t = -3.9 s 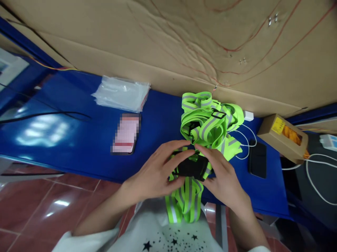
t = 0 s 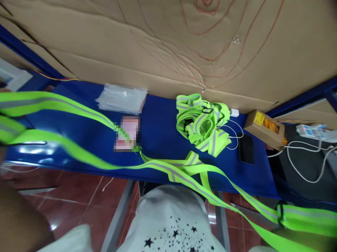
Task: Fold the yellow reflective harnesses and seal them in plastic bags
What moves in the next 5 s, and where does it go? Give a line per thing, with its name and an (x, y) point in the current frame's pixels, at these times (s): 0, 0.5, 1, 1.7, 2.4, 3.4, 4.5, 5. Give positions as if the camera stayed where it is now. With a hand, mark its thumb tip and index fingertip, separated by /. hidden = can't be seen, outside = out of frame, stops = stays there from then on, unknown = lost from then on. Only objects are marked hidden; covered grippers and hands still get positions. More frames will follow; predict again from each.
yellow reflective harness: hidden (184, 165) (193, 160) (191, 162) (194, 140) (197, 121) (197, 130) (201, 123)

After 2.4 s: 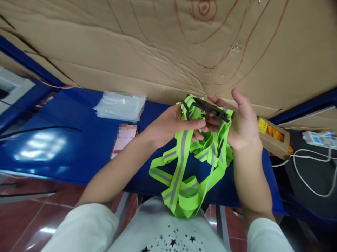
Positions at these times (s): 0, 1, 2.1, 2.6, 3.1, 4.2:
yellow reflective harness: (191, 157) (194, 136) (195, 144) (198, 139) (197, 140) (204, 132)
left hand: (212, 123)/(206, 119) (213, 119)/(206, 103) (211, 131)/(214, 117) (211, 138)/(225, 142) (211, 137)/(215, 127) (217, 139)/(222, 132)
right hand: (229, 87)/(210, 98) (209, 120)/(199, 119) (214, 129)/(209, 113) (218, 126)/(213, 114) unknown

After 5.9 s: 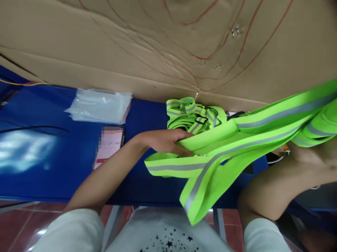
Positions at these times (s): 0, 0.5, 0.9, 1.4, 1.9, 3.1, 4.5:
yellow reflective harness: (242, 140) (248, 145) (227, 140) (200, 134) (184, 135) (186, 135) (183, 128)
left hand: (195, 159)/(196, 157) (179, 155)/(180, 154) (182, 169)/(199, 109) (210, 150)/(213, 142) (195, 135)/(206, 133) unknown

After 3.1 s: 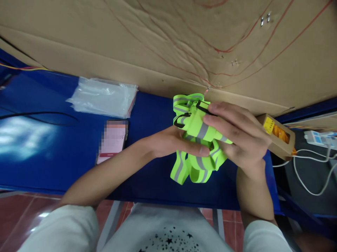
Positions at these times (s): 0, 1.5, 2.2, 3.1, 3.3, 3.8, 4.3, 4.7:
yellow reflective harness: (203, 137) (199, 128) (198, 120) (202, 119) (202, 117) (217, 134) (199, 169) (194, 179)
clear plastic zip bag: hidden hidden hidden hidden hidden hidden (157, 143) (158, 155)
right hand: (214, 132)/(202, 122) (206, 140)/(191, 136) (195, 127)/(197, 103) (207, 125)/(215, 93) (201, 131)/(210, 98) (216, 134)/(219, 120) (199, 171)/(207, 156) (192, 179)/(195, 165)

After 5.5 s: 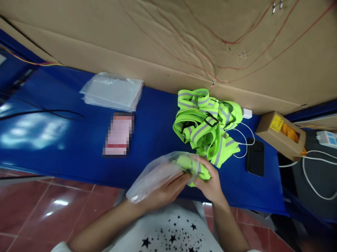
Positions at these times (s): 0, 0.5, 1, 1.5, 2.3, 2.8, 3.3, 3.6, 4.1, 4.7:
yellow reflective harness: (193, 168) (189, 165) (190, 156) (181, 153) (174, 151) (179, 163) (180, 153) (180, 152) (181, 157) (182, 164)
clear plastic zip bag: (159, 175) (161, 140) (162, 134) (165, 132) (176, 152) (181, 160) (181, 149) (182, 147) (183, 153) (184, 160)
left hand: (181, 184)/(197, 179) (186, 166)/(182, 148) (181, 160)/(185, 148) (188, 163)/(186, 148) (191, 170)/(195, 170) (168, 185)/(159, 144) (180, 134)/(189, 140) (175, 129)/(185, 137) (181, 134)/(189, 143) (189, 151)/(197, 147)
right hand: (191, 172)/(192, 157) (197, 162)/(204, 159) (209, 155)/(210, 153) (194, 161)/(198, 152) (195, 177)/(193, 162) (194, 163)/(195, 162) (207, 145)/(207, 146) (209, 143)/(209, 146) (204, 148)/(206, 150) (200, 154)/(202, 155)

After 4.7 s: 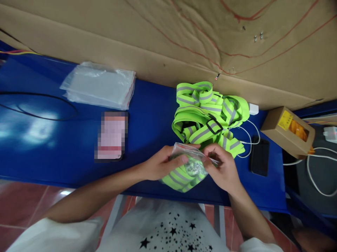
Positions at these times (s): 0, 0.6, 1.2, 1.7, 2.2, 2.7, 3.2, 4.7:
yellow reflective harness: (184, 172) (183, 173) (181, 177) (182, 179) (184, 186) (175, 165) outside outside
clear plastic zip bag: (185, 167) (184, 170) (182, 175) (184, 177) (184, 184) (176, 161) outside outside
yellow reflective harness: (199, 112) (199, 112) (199, 112) (199, 112) (199, 112) (199, 112) (199, 112) (185, 115)
left hand: (192, 159)/(200, 153) (188, 150)/(194, 150) (188, 149)/(193, 153) (189, 153)/(192, 157) (190, 159)/(191, 162) (177, 145)/(178, 148) outside (161, 107)/(170, 109)
right hand: (203, 159)/(205, 160) (202, 160)/(203, 160) (198, 160)/(198, 159) (199, 160)/(199, 161) (193, 162)/(191, 160) (200, 157)/(198, 155) (194, 158)/(191, 153) (185, 171)/(180, 164)

